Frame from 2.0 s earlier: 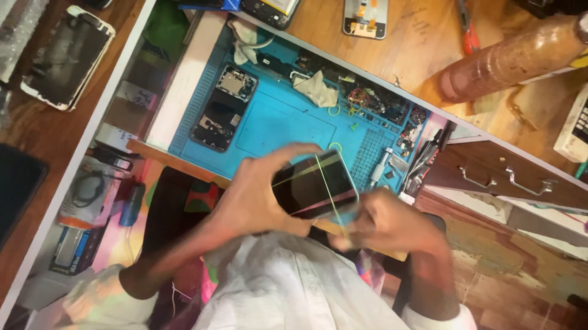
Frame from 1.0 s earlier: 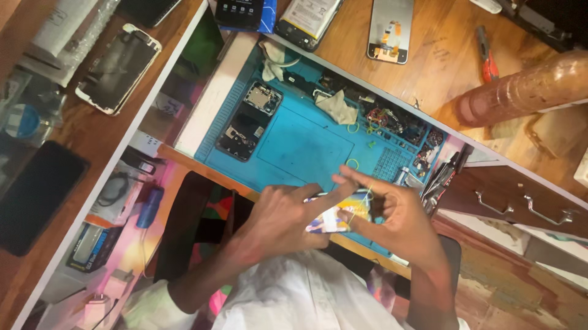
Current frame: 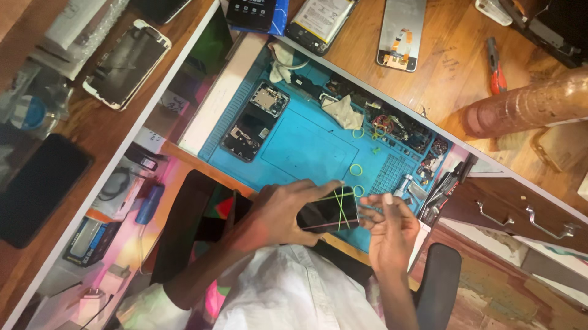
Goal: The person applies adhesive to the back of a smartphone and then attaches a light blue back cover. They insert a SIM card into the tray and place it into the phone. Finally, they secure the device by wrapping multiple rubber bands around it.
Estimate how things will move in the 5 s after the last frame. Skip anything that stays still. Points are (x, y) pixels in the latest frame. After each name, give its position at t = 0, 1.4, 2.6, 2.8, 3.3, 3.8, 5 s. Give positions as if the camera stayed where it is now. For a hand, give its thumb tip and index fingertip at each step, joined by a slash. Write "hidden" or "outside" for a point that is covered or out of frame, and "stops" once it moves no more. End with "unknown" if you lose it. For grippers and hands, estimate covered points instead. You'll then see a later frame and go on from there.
light blue smartphone: (326, 211) (323, 207) (354, 189) (357, 201) (339, 203) (345, 197) (359, 153)
yellow-green rubber band: (342, 207) (343, 174) (375, 173) (377, 200) (373, 202) (369, 205) (369, 132)
yellow-green rubber band: (358, 191) (357, 185) (439, 187) (404, 202) (343, 202) (346, 206) (426, 205)
left hand: (316, 241)/(339, 180) (335, 212)/(348, 181) (358, 228)/(369, 142) (331, 227)/(390, 154) (313, 226)/(386, 198) (310, 192)/(344, 173) (375, 193)/(338, 144)
right hand: (386, 202)/(376, 201) (360, 190)/(362, 187) (426, 212)/(418, 156) (398, 235)/(381, 166) (343, 222)/(334, 189) (345, 231)/(342, 178) (368, 221)/(455, 133)

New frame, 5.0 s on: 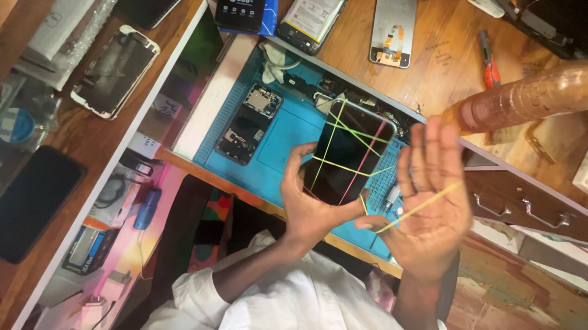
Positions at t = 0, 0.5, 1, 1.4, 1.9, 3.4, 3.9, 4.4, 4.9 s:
light blue smartphone: (349, 154) (353, 213) (326, 187) (328, 169) (330, 164) (334, 178) (336, 176) (349, 176) (362, 184)
yellow-green rubber band: (358, 132) (374, 216) (352, 183) (346, 150) (347, 145) (358, 164) (355, 160) (365, 154) hidden
yellow-green rubber band: (418, 207) (362, 214) (322, 187) (322, 167) (323, 166) (323, 180) (326, 181) (341, 180) hidden
left hand: (366, 194)/(328, 146) (314, 222)/(343, 195) (303, 218)/(316, 161) (322, 201)/(320, 160) (327, 200)/(322, 159) (323, 218)/(311, 162) (329, 218)/(317, 163) (350, 229)/(312, 149) (308, 169)/(312, 136)
right hand: (360, 226)/(445, 132) (342, 228)/(346, 183) (385, 174)/(362, 167) (350, 184)/(368, 151) (346, 178)/(372, 144) (326, 216)/(363, 141) (337, 199)/(362, 137) (368, 197)/(355, 137) (396, 177)/(352, 150)

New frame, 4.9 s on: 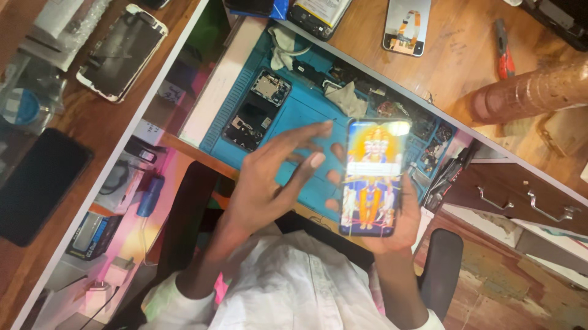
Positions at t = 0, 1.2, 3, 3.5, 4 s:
light blue smartphone: (374, 178) (385, 164) hidden hidden hidden
black smartphone: (41, 186) (47, 183) (266, 290) (276, 263) (300, 230)
left hand: (322, 160)/(327, 127) (90, 210)/(40, 186) (294, 300)/(275, 232) (298, 299)/(299, 203) (302, 278)/(321, 233)
right hand: (410, 172)/(364, 142) (445, 162)/(379, 128) unknown

